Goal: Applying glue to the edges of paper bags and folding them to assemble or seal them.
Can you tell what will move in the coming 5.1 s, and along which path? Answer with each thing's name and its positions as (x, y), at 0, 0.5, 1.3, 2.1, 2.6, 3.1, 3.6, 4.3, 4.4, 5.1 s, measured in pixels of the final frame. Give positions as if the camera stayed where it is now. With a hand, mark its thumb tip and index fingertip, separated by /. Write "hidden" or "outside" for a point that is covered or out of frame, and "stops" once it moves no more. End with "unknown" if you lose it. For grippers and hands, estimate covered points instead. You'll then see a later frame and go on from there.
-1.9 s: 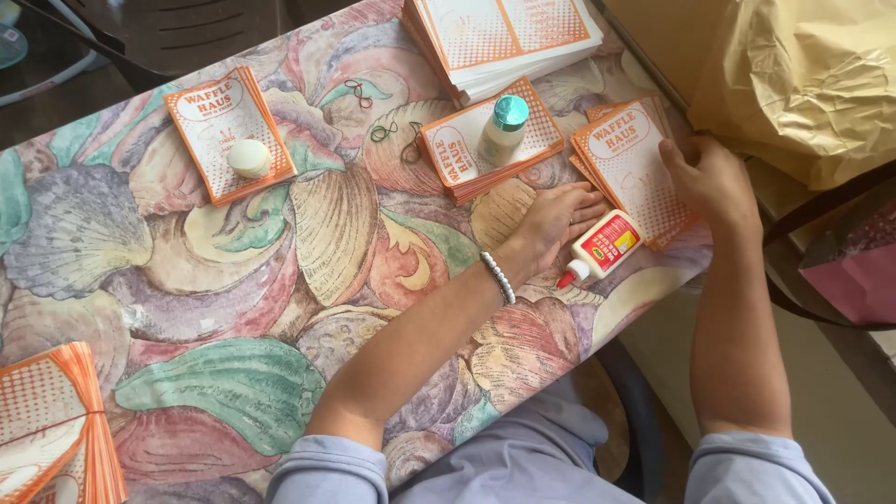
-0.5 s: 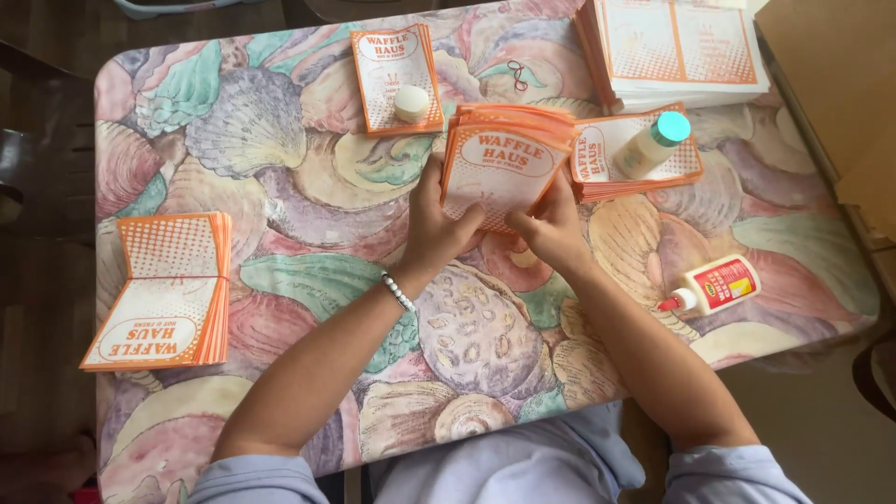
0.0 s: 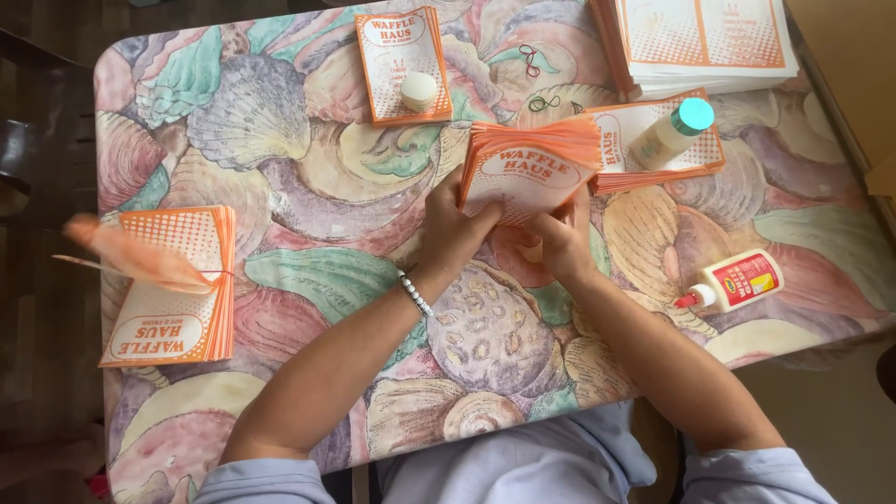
small stack of orange Waffle Haus bags: (529, 168) (487, 139) outside (664, 127) (661, 134) hidden hidden hidden hidden hidden
thick stack of orange Waffle Haus bags: (652, 143) (652, 143) (652, 143) (652, 143) (652, 143) (720, 116) (721, 135) (734, 132) (733, 137) (698, 132)
bottle with teal cap: (671, 134) (671, 134) (678, 133) (614, 132) (615, 146) (557, 139) (525, 129) stops
left hand: (500, 210)/(495, 189) (496, 177)/(484, 168) (676, 173)/(674, 102) (635, 156)/(621, 124) (641, 170)/(610, 142) (581, 161)/(562, 132) (615, 189)/(589, 115) (668, 178)/(665, 141) (667, 181)/(664, 139) (693, 170)/(660, 87)
right hand: (534, 222)/(543, 162) (531, 193)/(531, 176) outside (700, 117)/(723, 122) (682, 127)/(699, 112) (742, 129)/(742, 122) (751, 146)/(767, 145) (741, 163)/(770, 90) (720, 172)/(752, 106) (711, 156)/(706, 131)

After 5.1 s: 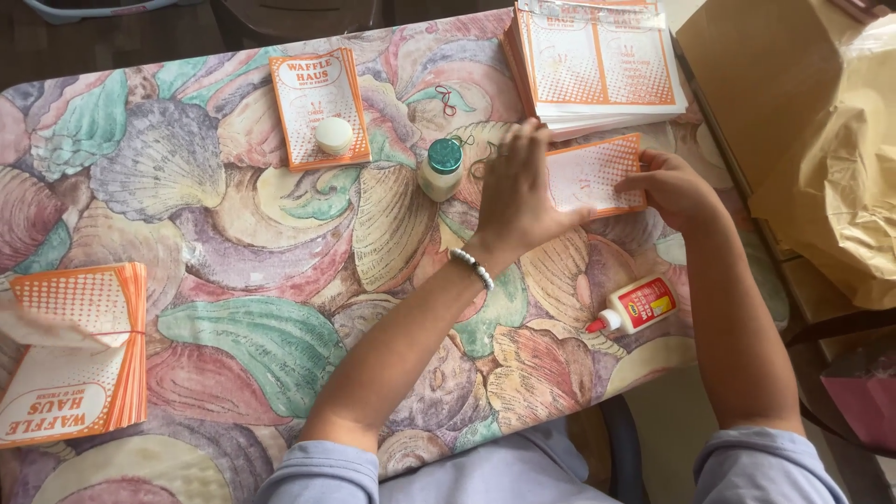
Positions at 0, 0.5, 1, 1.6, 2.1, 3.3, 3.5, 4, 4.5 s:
thick stack of orange Waffle Haus bags: (585, 178) (590, 178) (586, 181) (584, 200) (588, 187) (587, 184) (581, 190) (571, 189) (567, 192)
bottle with teal cap: (441, 168) (441, 168) (441, 168) (441, 168) (594, 124) (587, 172) stops
left hand: (591, 207)/(554, 133) (576, 232)/(550, 148) (566, 236)/(556, 133) (569, 231)/(556, 158) (568, 237)/(550, 145) (588, 236)/(572, 152) (548, 192)/(565, 162) (550, 212)/(546, 167) (545, 213)/(551, 169)
right hand: (615, 186)/(612, 161) (657, 209)/(656, 105) (613, 232)/(572, 129) (491, 178)/(487, 99) (582, 132)/(616, 80) (629, 169)/(639, 148) (612, 172)/(615, 180) (604, 190)/(595, 166) (604, 189)/(591, 168)

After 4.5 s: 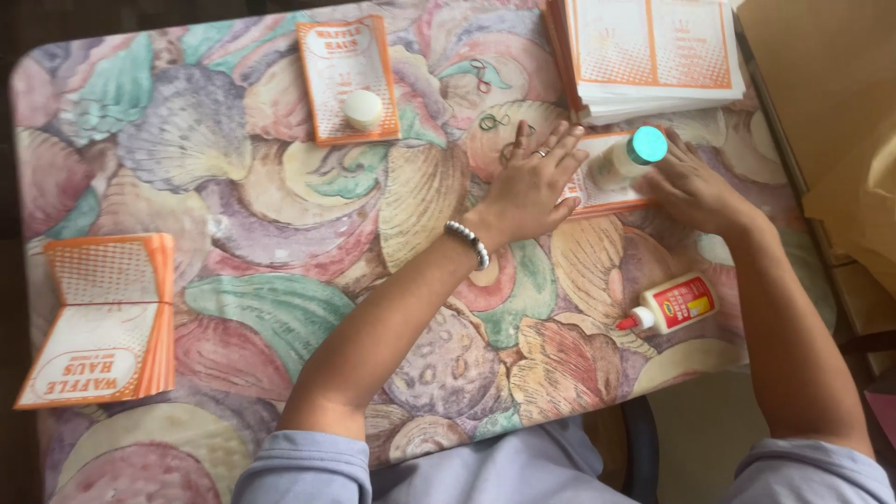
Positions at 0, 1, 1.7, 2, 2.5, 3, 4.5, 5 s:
thick stack of orange Waffle Haus bags: (605, 178) (635, 170) stops
bunch of folded Waffle Haus papers: hidden hidden hidden hidden hidden (331, 111) (465, 189) (491, 198)
left hand: (579, 200)/(589, 152) (319, 153)/(324, 116) (316, 153)/(326, 114) (306, 141)/(323, 113) (320, 131)/(322, 113) (306, 101)/(306, 94) (404, 205)/(393, 216) (415, 216)/(392, 179)
right hand: (644, 177)/(630, 153) (330, 144)/(329, 135) (329, 129)/(335, 136) (333, 127)/(337, 131) (336, 118)/(338, 127) (346, 145)/(349, 102) (463, 201)/(477, 172) (480, 205)/(485, 168)

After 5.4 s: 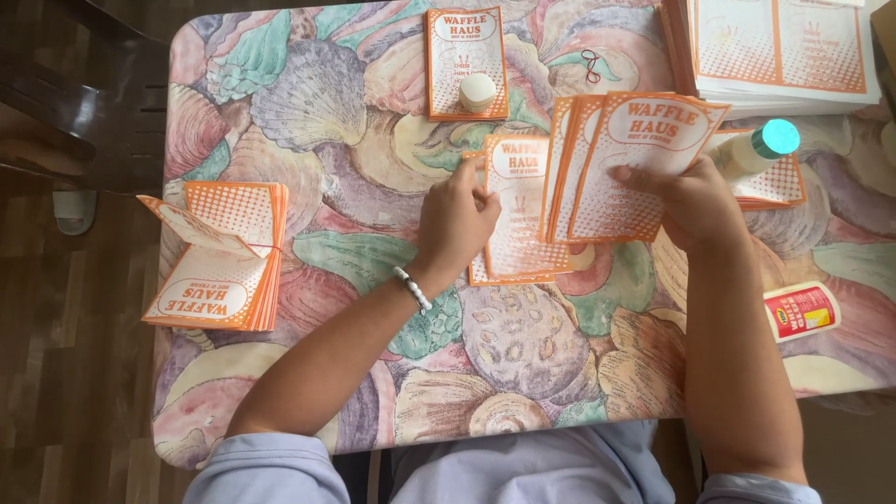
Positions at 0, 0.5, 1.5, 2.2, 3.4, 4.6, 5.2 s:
bunch of folded Waffle Haus papers: (627, 165) (598, 177) (624, 165) (630, 162) (539, 208) (513, 209) (513, 209)
left hand: (489, 196)/(487, 168) (513, 183)/(511, 181) (513, 198)/(497, 133) (527, 179)/(510, 135) (509, 202)/(504, 180) (437, 120)/(437, 83) (442, 114)/(441, 110)
right hand: (616, 175)/(617, 148) (579, 180)/(593, 161) (614, 171)/(624, 147) (619, 169)/(629, 145) (653, 151)/(650, 136) (448, 105)/(456, 114) (472, 83)/(466, 90)

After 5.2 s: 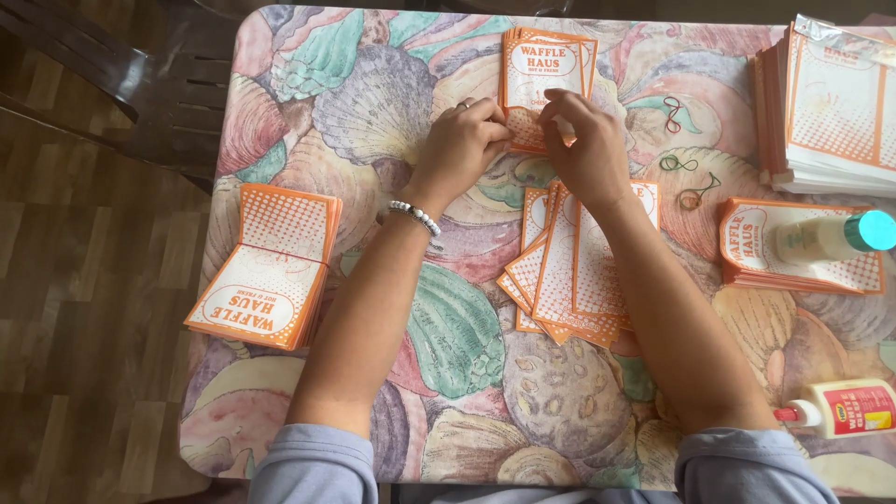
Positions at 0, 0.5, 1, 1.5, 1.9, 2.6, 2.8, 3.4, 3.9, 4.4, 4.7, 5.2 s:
small round white jar: hidden hidden hidden (605, 97) (547, 135) stops
bunch of folded Waffle Haus papers: (574, 263) (574, 263) (574, 263) (574, 263) (574, 263) (577, 258) (613, 277) (640, 284) (686, 287) (690, 296) (681, 275) (682, 284)
few folded Waffle Haus papers: hidden hidden (527, 103) (544, 92) (510, 28) (640, 267) (621, 302) hidden hidden hidden hidden hidden
left hand: (510, 143)/(510, 139) (503, 128)/(508, 131) (507, 126)/(520, 95) (507, 90)/(509, 85) (474, 50)/(477, 51) (588, 226)/(543, 182) (601, 245)/(554, 185) (616, 277)/(594, 194) (631, 293)/(624, 220) (627, 297)/(633, 273) (637, 282)/(609, 233) (625, 325)/(622, 268)
right hand: (551, 120)/(544, 126) (530, 133)/(531, 115) (538, 125)/(534, 96) (576, 114)/(600, 54) (521, 162)/(546, 137) (649, 245)/(730, 200) (599, 273)/(699, 228) (632, 293)/(716, 239) (646, 294)/(693, 249) (645, 304)/(676, 255) (664, 287)/(677, 255) (674, 295)/(710, 260)

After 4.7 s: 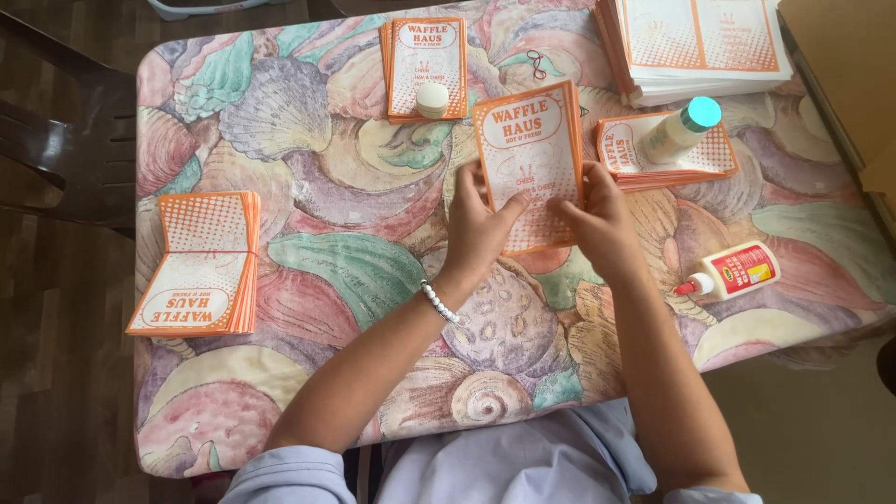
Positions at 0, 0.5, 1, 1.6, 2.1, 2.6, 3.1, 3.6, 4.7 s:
bunch of folded Waffle Haus papers: (531, 168) (544, 183) (540, 170) stops
single Waffle Haus paper bag: hidden (542, 185) (611, 194) (580, 222) (576, 244) (592, 267) (583, 266) (595, 258) (590, 254)
white glue bottle with red nozzle: (735, 270) (735, 270) (735, 270) (735, 270) (735, 270) (734, 268) (857, 310) (637, 356) (659, 348)
left hand: (520, 198)/(490, 166) (533, 248)/(518, 199) (524, 250)/(522, 230) (551, 239)/(535, 197) (513, 246)/(515, 255) (539, 315)/(559, 271) (534, 334)/(594, 299) (540, 343)/(597, 318) (540, 345)/(597, 318)
right hand: (555, 205)/(559, 175) (574, 216)/(597, 179) (647, 222)/(650, 218) (611, 249)/(625, 252) (634, 248)/(646, 251) (728, 267)/(792, 264) (867, 302)/(864, 279) (608, 340)/(624, 336) (635, 322)/(658, 329)

